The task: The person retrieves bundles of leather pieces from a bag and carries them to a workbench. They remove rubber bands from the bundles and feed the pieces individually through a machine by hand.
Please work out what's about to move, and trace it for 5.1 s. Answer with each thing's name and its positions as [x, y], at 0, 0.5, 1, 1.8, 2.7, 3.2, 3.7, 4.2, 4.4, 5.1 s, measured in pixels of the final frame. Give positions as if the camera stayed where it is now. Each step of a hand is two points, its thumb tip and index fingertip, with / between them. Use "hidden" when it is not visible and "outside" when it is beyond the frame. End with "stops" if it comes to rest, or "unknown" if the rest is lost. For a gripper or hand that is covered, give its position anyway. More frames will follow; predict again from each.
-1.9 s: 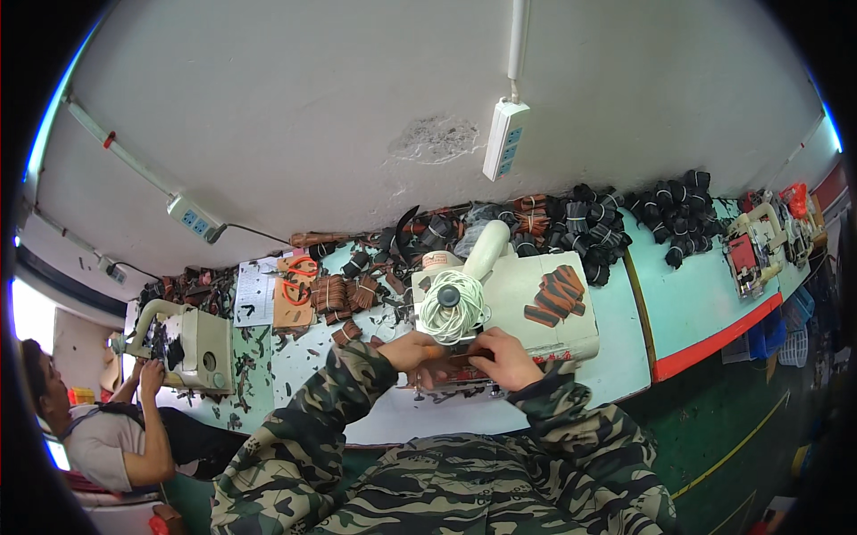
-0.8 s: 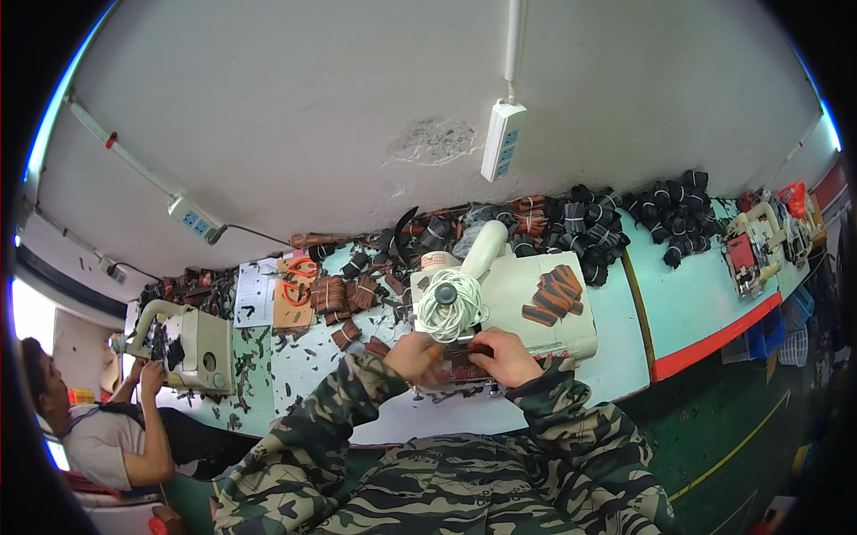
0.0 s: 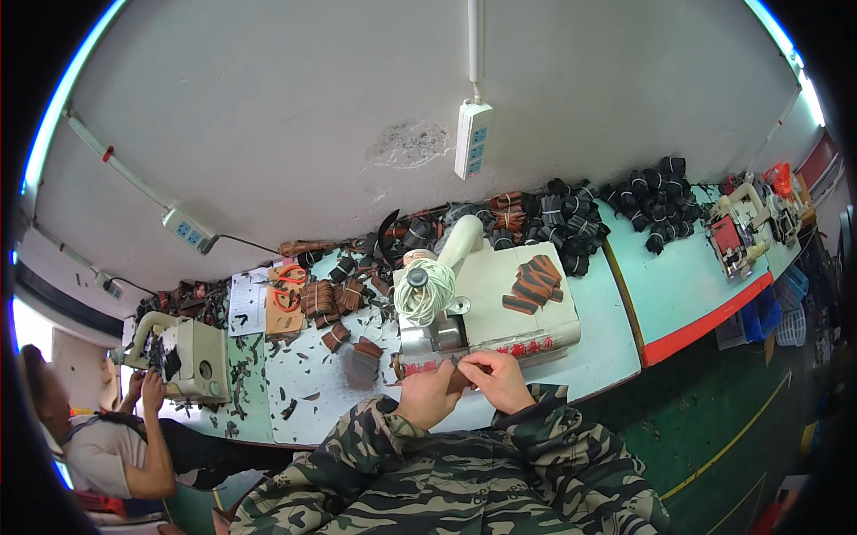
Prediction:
small stack of brown leather pieces: [459, 379] [465, 376] [468, 364] [490, 326] [464, 358] [444, 369] [430, 362] stops
left hand: [456, 391]/[448, 370] [461, 391]/[451, 374] [453, 362]/[451, 346] [483, 346]/[478, 300] [458, 371]/[452, 357] [432, 361]/[446, 361] [403, 351]/[412, 361] [408, 342]/[417, 350] stops
right hand: [460, 369]/[460, 364] [457, 383]/[459, 367] [472, 369]/[474, 356] [495, 339]/[501, 321] [462, 367]/[474, 341] [455, 363]/[456, 357] [453, 358]/[455, 359] [462, 347]/[461, 338] stops

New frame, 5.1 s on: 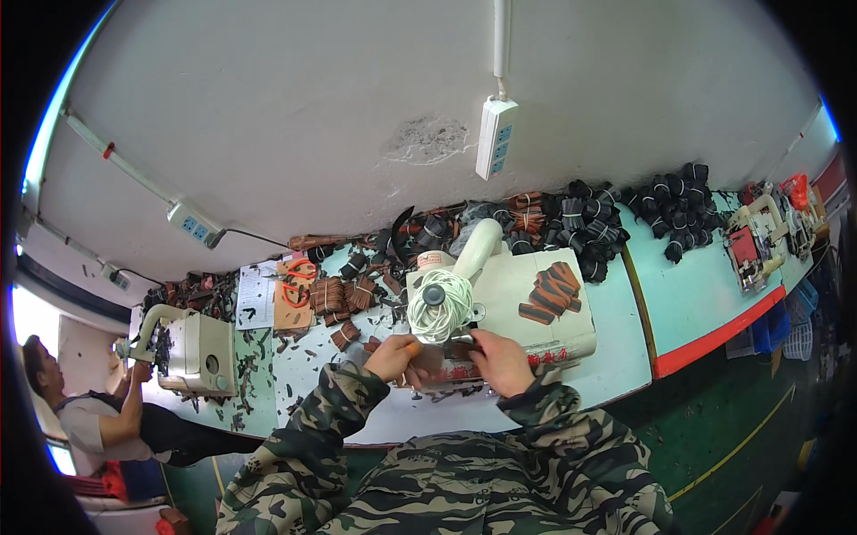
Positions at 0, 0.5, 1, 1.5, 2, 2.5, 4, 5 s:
small stack of brown leather pieces: [447, 361] [455, 364] [451, 362] [460, 362] [530, 314] [529, 322] [524, 326] hidden
small stack of brown leather pieces: [372, 345] [372, 345] [372, 345] [372, 345] [372, 345] [372, 345] hidden [375, 366]
left hand: [420, 350]/[428, 356] [429, 350]/[439, 356] [422, 345]/[431, 353] [432, 346]/[437, 355] [497, 379]/[496, 362] [507, 340]/[508, 304] [517, 474]/[532, 456] [376, 379]/[372, 343]
right hand: [472, 354]/[472, 344] [470, 360]/[469, 350] [467, 361]/[465, 347] [471, 364]/[468, 353] [529, 339]/[532, 318] [536, 347]/[544, 328] [566, 318]/[578, 309] [389, 380]/[394, 365]

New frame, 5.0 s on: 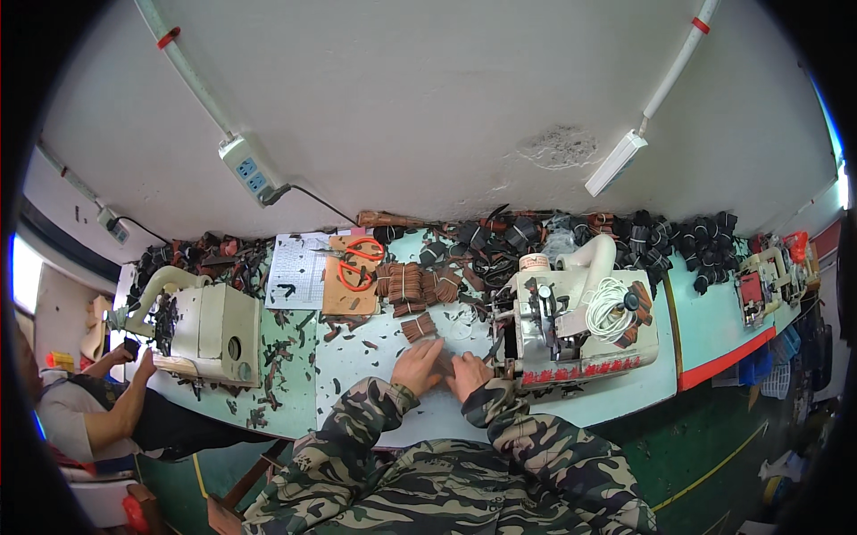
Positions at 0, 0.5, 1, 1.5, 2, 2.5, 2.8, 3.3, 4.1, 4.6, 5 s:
small stack of brown leather pieces: [443, 364] [472, 390] [554, 387] [604, 341] [607, 349] [579, 378] [571, 381] [552, 376] [548, 361] stops
left hand: [436, 377]/[440, 339] [465, 390]/[455, 388] [532, 387]/[527, 383] [573, 356]/[586, 346] [580, 344]/[572, 323] [560, 387]/[553, 366] [553, 388]/[551, 371] [534, 360]/[536, 366] [516, 346]/[517, 357] stops
right hand: [448, 379]/[455, 364] [462, 399]/[468, 381] [544, 394]/[536, 386] [590, 346]/[589, 330] [586, 356]/[589, 341] [572, 376]/[571, 358] [562, 379]/[557, 366] [543, 369]/[543, 368] [557, 357]/[555, 345] stops

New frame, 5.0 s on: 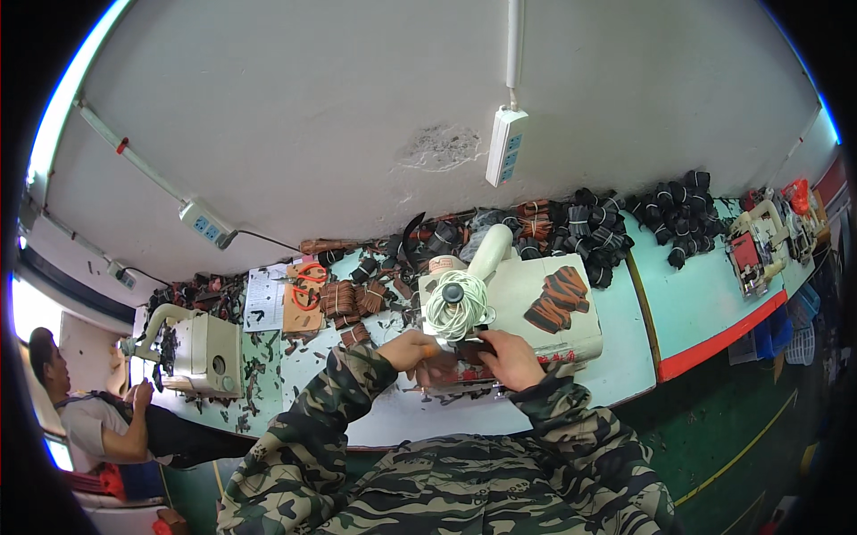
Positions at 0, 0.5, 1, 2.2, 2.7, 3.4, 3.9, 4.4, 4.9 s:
small stack of brown leather pieces: [455, 361] [463, 361] [468, 358] [473, 368] [463, 377] [455, 365] [460, 364] [459, 361] [468, 365]
left hand: [435, 351]/[441, 360] [437, 347]/[446, 358] [443, 349]/[446, 357] [470, 380]/[461, 361] [452, 372]/[467, 366] [438, 352]/[446, 362] [441, 350]/[451, 356] [431, 344]/[438, 351] [441, 350]/[449, 356]
right hand: [483, 353]/[482, 343] [483, 361]/[480, 349] [484, 357]/[482, 346] [467, 375]/[472, 354] [474, 370]/[470, 365] [477, 354]/[482, 346] [478, 358]/[478, 345] [485, 355]/[484, 343] [481, 360]/[482, 353]

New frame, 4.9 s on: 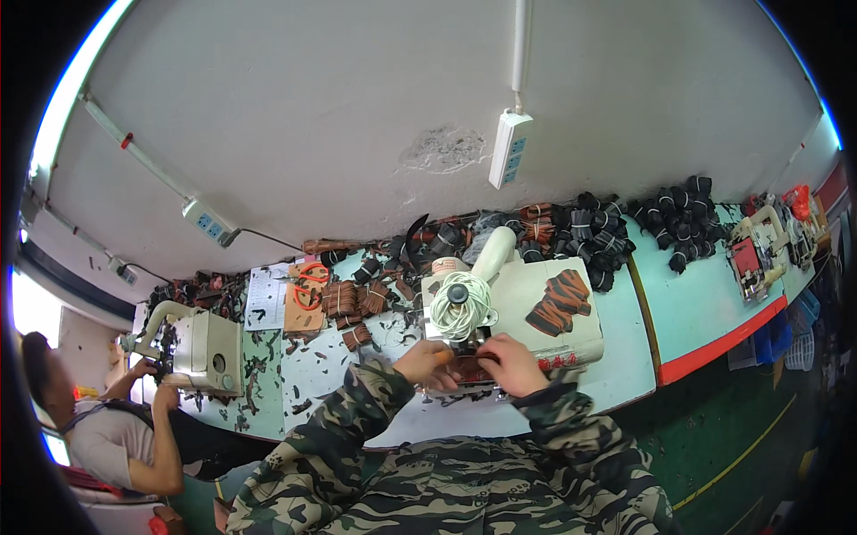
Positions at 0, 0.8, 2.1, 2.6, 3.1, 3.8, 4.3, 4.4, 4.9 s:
large bunch of brown leather pieces: [558, 301] [558, 301] [554, 310] [531, 297] [511, 287] [502, 287] [517, 305] [508, 321] [503, 350]
left hand: [440, 351]/[448, 358] [426, 358]/[433, 358] [518, 348]/[516, 317] [497, 330]/[503, 317] [480, 290]/[477, 288] [503, 289]/[508, 299] [503, 299]/[502, 318] [498, 320]/[505, 328] [489, 367]/[489, 351]
right hand: [479, 362]/[480, 354] [485, 369]/[483, 360] [567, 291]/[580, 280] [499, 316]/[509, 307] [509, 298]/[515, 289] [477, 302]/[492, 286] [475, 311]/[471, 303] [481, 333]/[477, 333] [481, 396]/[477, 398]

